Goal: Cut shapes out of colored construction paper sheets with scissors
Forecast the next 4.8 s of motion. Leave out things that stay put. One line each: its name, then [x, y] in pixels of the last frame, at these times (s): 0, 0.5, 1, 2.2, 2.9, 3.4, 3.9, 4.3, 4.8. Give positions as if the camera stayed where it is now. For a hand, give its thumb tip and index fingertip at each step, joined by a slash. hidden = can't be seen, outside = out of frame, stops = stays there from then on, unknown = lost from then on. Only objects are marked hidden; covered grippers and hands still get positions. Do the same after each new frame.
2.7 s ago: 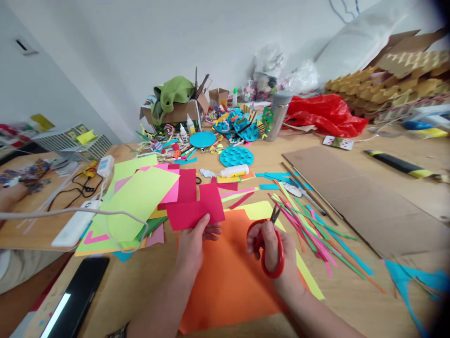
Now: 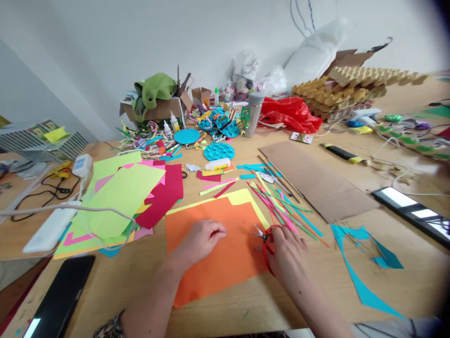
red-handled scissors: [266, 241] [267, 241] [266, 237] [260, 235] [283, 200] [288, 171] [256, 186] [259, 197] [239, 212]
orange paper sheet: [219, 248] [219, 248] [219, 248] [219, 248] [227, 223] [218, 181] [192, 184] [178, 182] [169, 182]
left hand: [226, 234]/[231, 235] [223, 234]/[227, 241] [224, 235]/[226, 239] [223, 236]/[226, 239] outside [174, 204]/[192, 186] unknown
right hand: [271, 245]/[269, 240] [270, 242]/[270, 242] [267, 242]/[268, 240] [259, 232]/[262, 232] [259, 208]/[269, 207] [259, 178]/[270, 178] [243, 187]/[249, 188] [246, 184]/[242, 200] [226, 202]/[231, 224]

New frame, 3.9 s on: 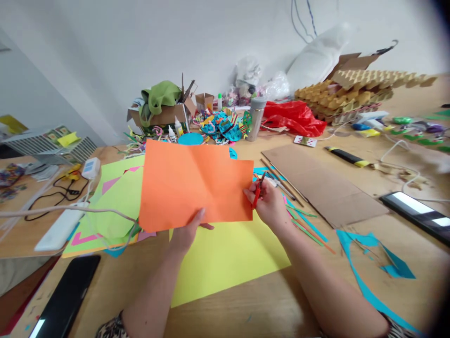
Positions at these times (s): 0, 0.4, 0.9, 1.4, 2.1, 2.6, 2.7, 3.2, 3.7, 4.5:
red-handled scissors: [258, 190] [261, 201] [241, 215] [243, 213] stops
orange paper sheet: [195, 187] [181, 185] [172, 185] stops
right hand: [244, 191]/[251, 192] [247, 188]/[243, 203] [228, 205]/[233, 227] [229, 202]/[234, 226] [228, 205]/[236, 225] stops

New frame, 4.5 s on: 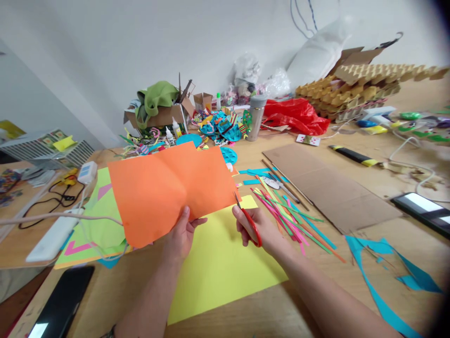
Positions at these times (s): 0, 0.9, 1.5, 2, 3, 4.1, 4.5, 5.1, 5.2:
left hand: [192, 205]/[184, 193] [192, 207]/[172, 190] [193, 207]/[173, 190] [194, 208]/[176, 190] [196, 209]/[184, 192] stops

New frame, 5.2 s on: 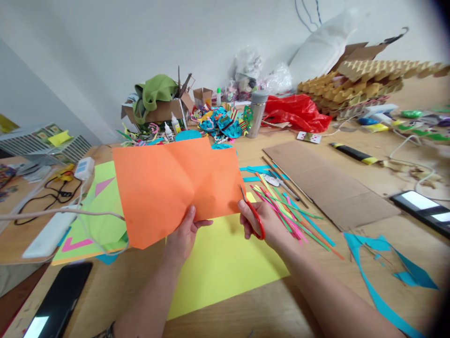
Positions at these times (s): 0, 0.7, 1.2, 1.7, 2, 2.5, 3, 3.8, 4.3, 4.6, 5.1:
orange paper sheet: [178, 189] [181, 189] [181, 189] [182, 189] [183, 189] [184, 190] [182, 190] [184, 191] [188, 191] stops

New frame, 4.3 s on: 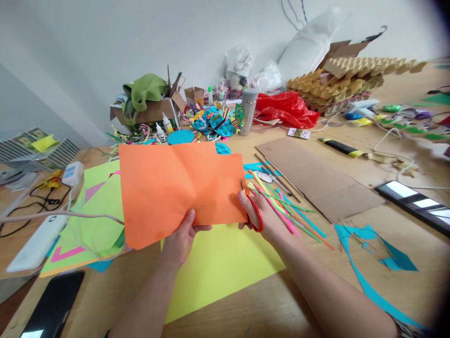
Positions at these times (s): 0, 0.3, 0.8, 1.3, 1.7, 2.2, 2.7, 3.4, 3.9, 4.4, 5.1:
red-handled scissors: [250, 201] [249, 201] [249, 201] [250, 200] [253, 198] [253, 198] [255, 197] [256, 195] [258, 193] stops
orange paper sheet: [181, 192] [180, 192] [181, 192] [181, 192] [185, 192] [185, 193] [187, 194] [190, 194] [191, 194] stops
left hand: [195, 210]/[183, 191] [196, 210]/[183, 190] [196, 210]/[185, 191] [196, 210]/[185, 191] [198, 212]/[187, 192] [198, 212]/[188, 193] [200, 213]/[189, 192] [202, 213]/[190, 192] [202, 214]/[192, 194] [202, 215]/[194, 195] [204, 216]/[196, 196]
right hand: [232, 196]/[239, 216] [232, 197]/[239, 216] [234, 197]/[243, 221] [234, 195]/[238, 216] [237, 193]/[241, 213] [238, 192]/[237, 211] [241, 190]/[234, 207] [243, 187]/[233, 201] [246, 185]/[240, 205] [246, 184]/[246, 207] [249, 183]/[248, 207]

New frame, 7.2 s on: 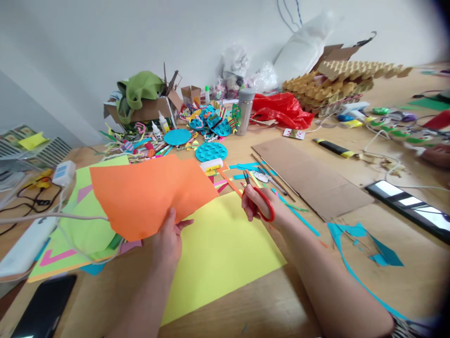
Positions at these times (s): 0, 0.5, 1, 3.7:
red-handled scissors: [258, 194] [237, 187] hidden [319, 184]
orange paper sheet: [155, 193] [140, 194] [138, 197] hidden
thin orange paper strip: [231, 183] [225, 177] hidden [215, 191]
left hand: [176, 207]/[159, 193] [167, 207]/[153, 196] [164, 207]/[153, 197] unknown
right hand: [245, 185]/[245, 208] [238, 185]/[239, 187] unknown

